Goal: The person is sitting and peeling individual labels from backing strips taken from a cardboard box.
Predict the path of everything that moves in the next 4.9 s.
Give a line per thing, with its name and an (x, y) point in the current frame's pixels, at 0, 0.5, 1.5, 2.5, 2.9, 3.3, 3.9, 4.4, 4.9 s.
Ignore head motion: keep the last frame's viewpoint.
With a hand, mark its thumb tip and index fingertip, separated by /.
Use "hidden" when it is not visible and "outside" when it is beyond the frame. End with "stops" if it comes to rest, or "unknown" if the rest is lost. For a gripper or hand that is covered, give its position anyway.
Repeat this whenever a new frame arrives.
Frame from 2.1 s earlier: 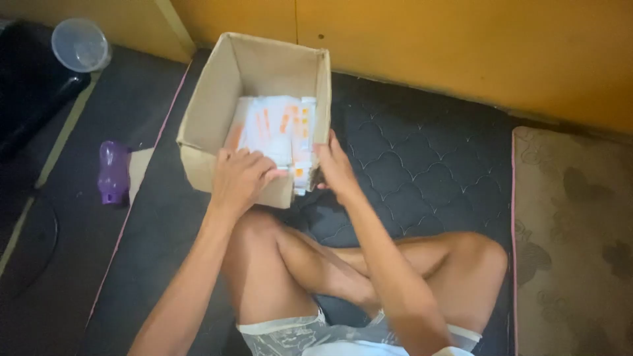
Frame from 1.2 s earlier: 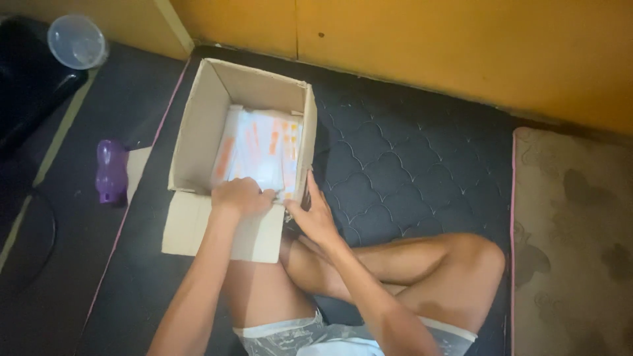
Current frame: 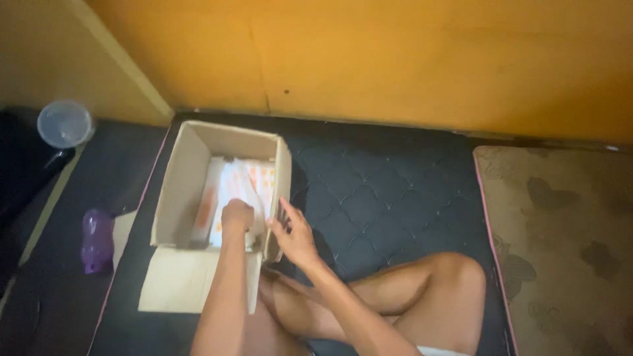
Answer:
translucent strip with orange print: (240, 193) (320, 178) (355, 220) (354, 221) (362, 204) (371, 213) (354, 220) (356, 216) (341, 215)
left hand: (247, 210)/(245, 210) (302, 216)/(311, 202) (332, 234)/(336, 231) (330, 229)/(334, 228) (356, 208)/(346, 204) (370, 203)/(372, 200) (351, 213)/(351, 219) (328, 222)/(331, 226) (310, 219)/(313, 221)
right hand: (269, 219)/(281, 198) (332, 213)/(323, 205) (370, 208)/(370, 209) (379, 206)/(376, 202) (383, 204)/(379, 203) (379, 212)/(378, 212) (359, 216)/(355, 217) (390, 200)/(386, 195) (370, 200)/(367, 198)

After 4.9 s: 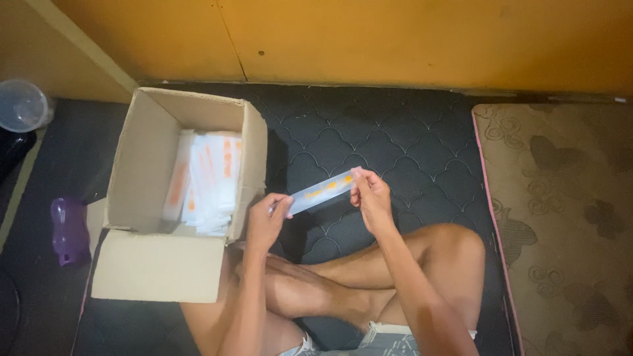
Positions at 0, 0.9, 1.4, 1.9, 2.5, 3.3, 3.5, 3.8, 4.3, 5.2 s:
translucent strip with orange print: (323, 192) (344, 187) (336, 194) (339, 190) (336, 196) (344, 195) (343, 196) (341, 196) (347, 190) (327, 218)
left hand: (289, 198)/(292, 201) (307, 197)/(311, 196) (305, 200)/(306, 197) (305, 198)/(306, 199) (340, 190)/(342, 191) (309, 214)/(313, 216) (310, 213)/(315, 216) (308, 213)/(313, 216) (315, 214)/(313, 206) (336, 199)/(350, 204)
right hand: (355, 174)/(351, 172) (311, 198)/(317, 211) (369, 182)/(366, 186) (374, 177)/(371, 180) (345, 191)/(342, 196) (334, 197)/(332, 202) (371, 170)/(368, 172) (371, 169)/(369, 171) (374, 182)/(379, 173) (334, 194)/(331, 198)

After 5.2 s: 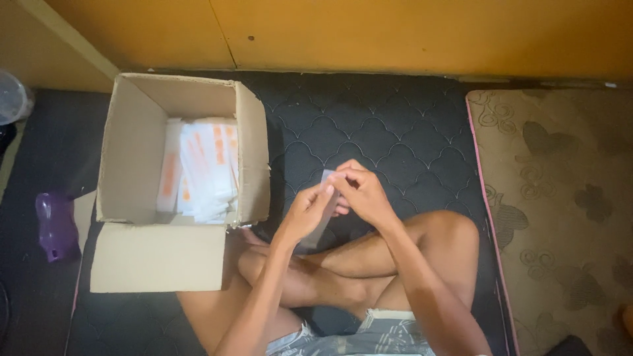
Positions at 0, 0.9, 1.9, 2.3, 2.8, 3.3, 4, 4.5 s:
translucent strip with orange print: (324, 206) (342, 215) (337, 182) (343, 182) (343, 180) (340, 190) (343, 188) (341, 177)
left hand: (334, 186)/(347, 191) (317, 173)/(333, 173) (288, 188)/(296, 181) (352, 187)/(341, 160) (293, 187)/(299, 191) (300, 195)/(308, 191) (293, 194)/(299, 190) (296, 196)/(303, 188)
right hand: (331, 181)/(328, 186) (326, 178)/(323, 196) (378, 181)/(379, 175) (361, 179)/(358, 172) (384, 172)/(383, 167) (317, 188)/(313, 188) (376, 177)/(370, 175) (382, 176)/(377, 173)

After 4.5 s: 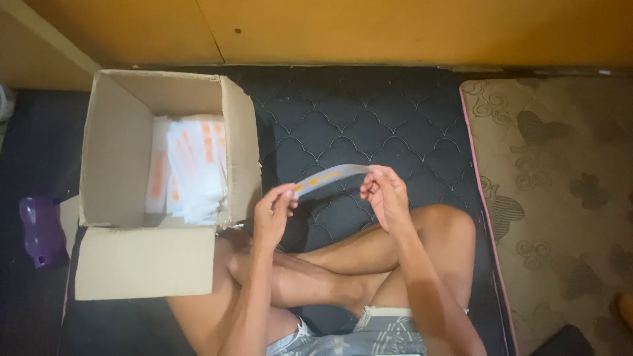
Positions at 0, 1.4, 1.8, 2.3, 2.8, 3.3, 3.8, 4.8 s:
translucent strip with orange print: (333, 173) (324, 184) (315, 191) (313, 192) (312, 205) (341, 173) (322, 175) (340, 179)
left hand: (288, 194)/(295, 185) (309, 194)/(298, 172) (312, 178)/(319, 178) (313, 193)/(316, 188) (314, 196)/(318, 196) (295, 195)/(303, 190) (287, 191)/(294, 186) (295, 194)/(299, 193)
right hand: (375, 171)/(370, 168) (336, 164)/(333, 158) (326, 173)/(321, 164) (318, 192)/(312, 183) (314, 191)/(310, 186) (374, 147)/(372, 151) (362, 183)/(316, 186) (373, 171)/(369, 171)

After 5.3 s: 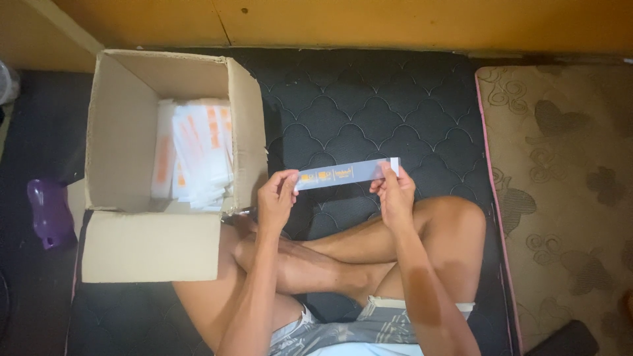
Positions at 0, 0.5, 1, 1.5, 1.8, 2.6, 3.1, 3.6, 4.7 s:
translucent strip with orange print: (346, 173) (343, 170) (343, 169) (341, 163) (326, 169) (305, 204) (322, 212) (320, 212) (341, 183)
left hand: (293, 175)/(298, 173) (296, 178)/(298, 173) (292, 176)/(299, 177) (293, 178)/(297, 168) (297, 181)/(290, 161) (294, 157)/(306, 155) (334, 189)/(338, 206) (337, 199)/(339, 210) (302, 187)/(307, 188)
right hand: (384, 165)/(379, 164) (385, 166)/(381, 161) (385, 165)/(382, 162) (379, 174)/(377, 168) (382, 174)/(375, 150) (311, 225)/(309, 229) (337, 183)/(331, 179) (341, 185)/(339, 187) (348, 174)/(344, 170)

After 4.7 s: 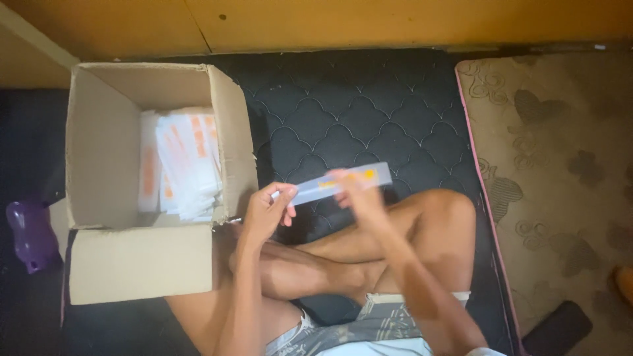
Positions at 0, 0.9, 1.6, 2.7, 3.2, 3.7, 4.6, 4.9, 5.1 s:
translucent strip with orange print: (331, 184) (326, 181) (318, 201) (301, 191) (332, 163) (316, 170) (312, 175) stops
left hand: (292, 191)/(298, 191) (287, 184)/(289, 185) (289, 192)/(296, 183) (270, 160)/(279, 163) (287, 175)/(290, 176) (312, 198)/(298, 196) (306, 188)/(303, 175) stops
right hand: (337, 174)/(333, 171) (379, 162)/(366, 160) (305, 190)/(301, 199) (317, 222)/(313, 217) (371, 162)/(375, 155) (315, 138)/(317, 123) (322, 176)/(321, 169) stops

